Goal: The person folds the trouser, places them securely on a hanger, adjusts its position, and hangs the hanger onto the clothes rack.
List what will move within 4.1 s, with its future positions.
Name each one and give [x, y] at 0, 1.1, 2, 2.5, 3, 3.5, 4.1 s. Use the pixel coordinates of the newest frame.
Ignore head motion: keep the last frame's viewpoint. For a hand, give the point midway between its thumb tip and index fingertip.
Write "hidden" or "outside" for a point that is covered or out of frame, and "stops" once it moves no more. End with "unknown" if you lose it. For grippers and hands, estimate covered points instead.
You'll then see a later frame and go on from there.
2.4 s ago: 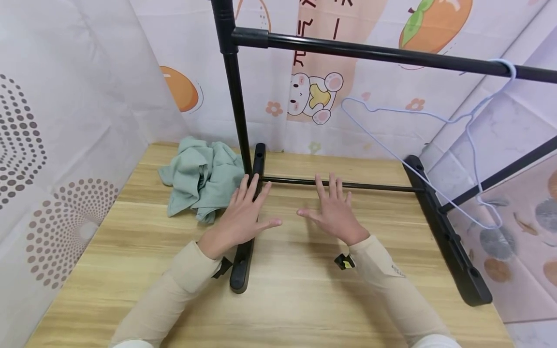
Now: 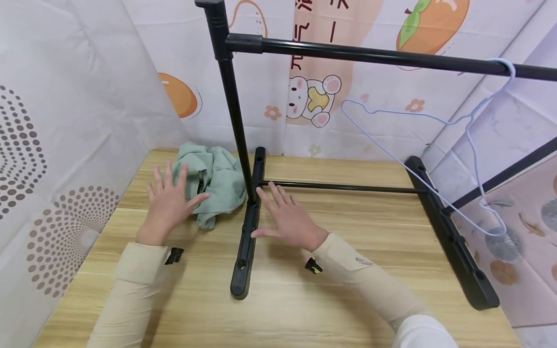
left hand: [192, 178] [175, 173] [173, 169] [175, 169] [185, 173] [189, 179] [183, 185]
right hand: [252, 212] [214, 222] [204, 209] [206, 195] [210, 190] [210, 193] [210, 196]

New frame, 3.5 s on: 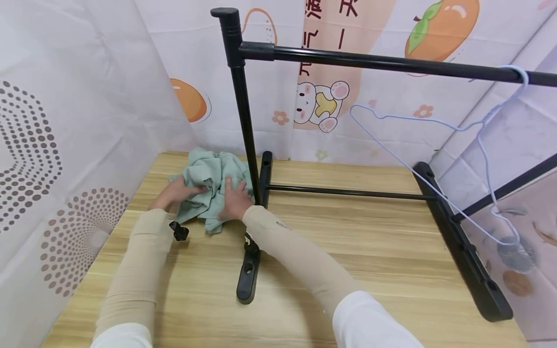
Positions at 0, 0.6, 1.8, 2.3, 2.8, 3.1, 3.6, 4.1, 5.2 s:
light green trousers: [212, 187] [214, 185] [210, 183] [207, 184] [203, 184] [199, 185] [196, 184] [195, 190] [246, 223]
left hand: [197, 182] [191, 188] [193, 188] [189, 189] [184, 187] [180, 189] [180, 191] [180, 192] [229, 235]
right hand: [217, 196] [217, 199] [209, 197] [208, 198] [206, 200] [206, 200] [207, 199] [215, 204] [275, 237]

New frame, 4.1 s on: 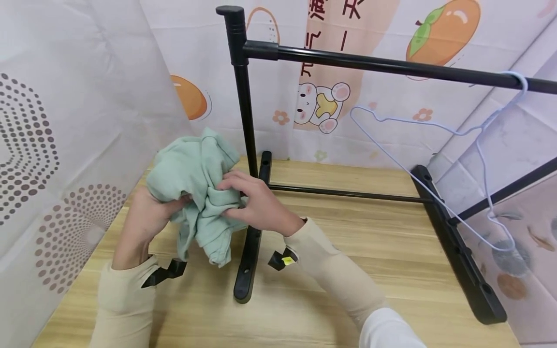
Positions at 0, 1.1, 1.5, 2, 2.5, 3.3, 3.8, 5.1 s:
light green trousers: [197, 189] [249, 223] [268, 232] [270, 237] [274, 237] [268, 240] [267, 240] [280, 235]
left hand: [180, 190] [229, 234] [252, 245] [262, 250] [256, 251] [237, 240] [236, 235] [164, 218]
right hand: [215, 203] [275, 237] [293, 247] [301, 253] [310, 237] [292, 243] [295, 244] [394, 227]

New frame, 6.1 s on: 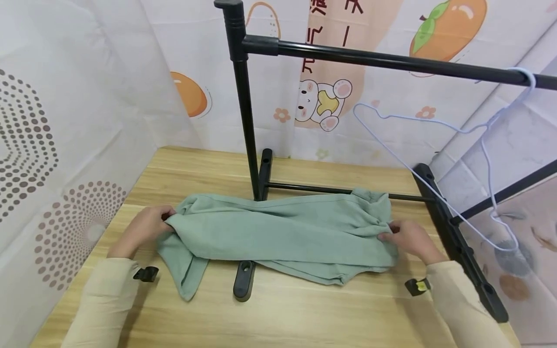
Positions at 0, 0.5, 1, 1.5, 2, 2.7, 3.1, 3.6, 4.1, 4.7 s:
left hand: [171, 227] [158, 214] [158, 218] [160, 232] [166, 227] [152, 220] [139, 207] [149, 212] [144, 217] [145, 222]
right hand: [384, 239] [397, 217] [386, 210] [382, 217] [393, 227] [428, 234] [433, 231] [435, 232] [454, 235] [438, 247]

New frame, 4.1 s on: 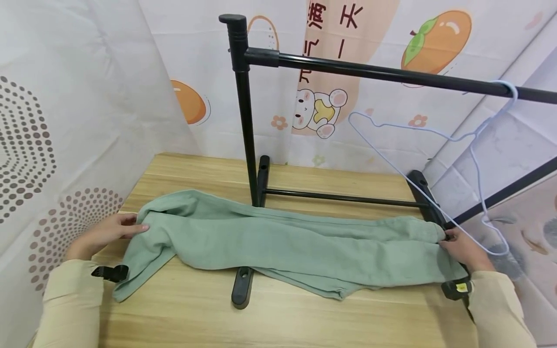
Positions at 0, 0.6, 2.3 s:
left hand: [141, 224] [142, 228] [130, 218]
right hand: [448, 239] [433, 251] [458, 244]

